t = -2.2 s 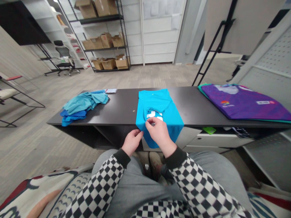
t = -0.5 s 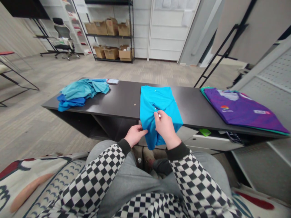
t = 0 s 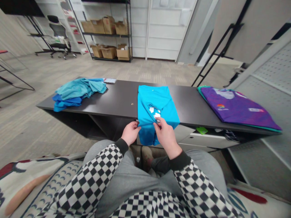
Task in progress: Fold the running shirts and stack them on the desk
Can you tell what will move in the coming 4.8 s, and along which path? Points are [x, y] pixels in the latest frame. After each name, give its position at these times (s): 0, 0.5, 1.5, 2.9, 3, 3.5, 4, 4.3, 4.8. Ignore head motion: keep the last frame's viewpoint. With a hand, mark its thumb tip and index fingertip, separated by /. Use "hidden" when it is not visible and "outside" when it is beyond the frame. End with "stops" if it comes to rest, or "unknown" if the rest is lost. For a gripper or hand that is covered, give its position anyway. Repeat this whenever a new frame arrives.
left hand: [142, 127]/[140, 127] [143, 121]/[141, 126] [142, 121]/[140, 126] [145, 143]/[141, 145] [148, 126]/[147, 129] [145, 88]/[144, 89] [140, 88]/[140, 89] [140, 87]/[140, 88] [161, 106]/[163, 99]
right hand: [155, 124]/[155, 119] [155, 123]/[156, 119] [166, 94]/[167, 94] [169, 91]/[170, 95] [169, 92]/[170, 96] [170, 93]/[172, 97] stops

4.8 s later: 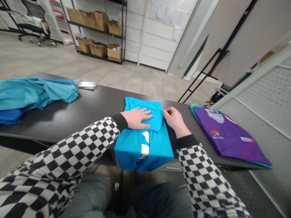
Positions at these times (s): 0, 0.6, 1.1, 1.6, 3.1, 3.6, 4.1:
left hand: [151, 128]/[154, 117] [148, 121]/[149, 111] [147, 117]/[145, 106] [137, 110]/[134, 101] [119, 159]/[114, 156] [117, 149]/[112, 150] [124, 161]/[114, 161]
right hand: [164, 110]/[166, 114] [158, 131]/[157, 132] [152, 116]/[153, 108] [154, 110]/[153, 104] [159, 163]/[159, 159] [167, 157]/[165, 156] [157, 162]/[157, 157]

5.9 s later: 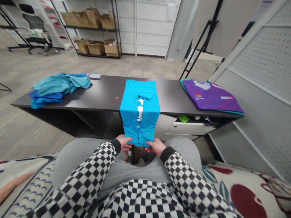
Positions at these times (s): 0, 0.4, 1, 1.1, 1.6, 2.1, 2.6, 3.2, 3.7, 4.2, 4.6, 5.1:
bright turquoise running shirt: [140, 111] [140, 114] [140, 113] [140, 113] [139, 109] [140, 103] [141, 96] [142, 100] [142, 101] [142, 100] [143, 99] [139, 93]
left hand: [135, 139]/[132, 140] [128, 139]/[124, 137] [118, 147]/[122, 140] [118, 145]/[123, 141] [124, 131]/[123, 131] [122, 113]/[129, 113] [128, 82]/[133, 81] [133, 80]/[133, 79] [128, 81]/[128, 77] [126, 86]/[128, 83] [132, 117]/[137, 107] [141, 116]/[145, 104]
right hand: [143, 142]/[146, 141] [155, 142]/[157, 135] [162, 144]/[156, 138] [163, 142]/[156, 137] [162, 136]/[160, 134] [165, 116]/[157, 117] [158, 83]/[153, 85] [152, 81]/[152, 79] [152, 81]/[153, 78] [150, 85]/[149, 83] [152, 85]/[150, 83] [144, 105]/[142, 94]

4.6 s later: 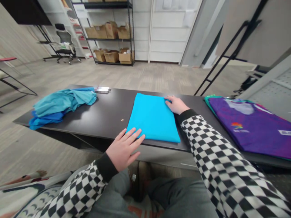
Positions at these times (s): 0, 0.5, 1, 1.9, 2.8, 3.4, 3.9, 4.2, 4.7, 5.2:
bright turquoise running shirt: [153, 117] [150, 117] [154, 122] outside [157, 126] [156, 119] [137, 122] [140, 123] [155, 115] [162, 115]
left hand: [138, 150]/[145, 137] [150, 148]/[157, 132] [130, 142]/[137, 135] [120, 153]/[118, 158] [144, 99]/[140, 101] [154, 107]/[155, 100] [121, 123]/[115, 124] [140, 129]/[143, 115] [172, 115]/[163, 104] [157, 108]/[154, 100]
right hand: [166, 101]/[163, 98] [156, 135]/[153, 118] [177, 150]/[168, 140] [198, 171]/[191, 164] [173, 103]/[175, 104] [182, 96]/[180, 97] [180, 98]/[178, 98] [180, 99]/[177, 99] [189, 95]/[185, 94] [175, 103]/[173, 100]

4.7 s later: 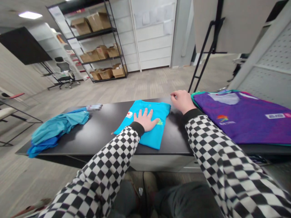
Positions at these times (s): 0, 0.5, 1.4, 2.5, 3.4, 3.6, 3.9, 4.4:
bright turquoise running shirt: [145, 122] [152, 120] [156, 125] [151, 120] [179, 193] [200, 183] [228, 68] [234, 115]
left hand: [159, 119]/[152, 110] [144, 115]/[142, 108] [154, 109]/[153, 101] [134, 152]/[136, 135] unknown
right hand: [173, 97]/[170, 96] [163, 106]/[161, 104] [160, 112]/[162, 101] [168, 143]/[163, 129] outside outside outside outside

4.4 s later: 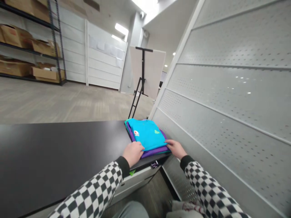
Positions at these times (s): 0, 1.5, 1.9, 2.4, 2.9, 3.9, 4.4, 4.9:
left hand: [143, 148]/[143, 149] outside outside unknown
right hand: [167, 141]/[165, 139] [100, 146]/[103, 140] [101, 144]/[106, 139] [100, 145]/[102, 141] [98, 145]/[96, 144] outside/[42, 200] outside/[87, 216] outside

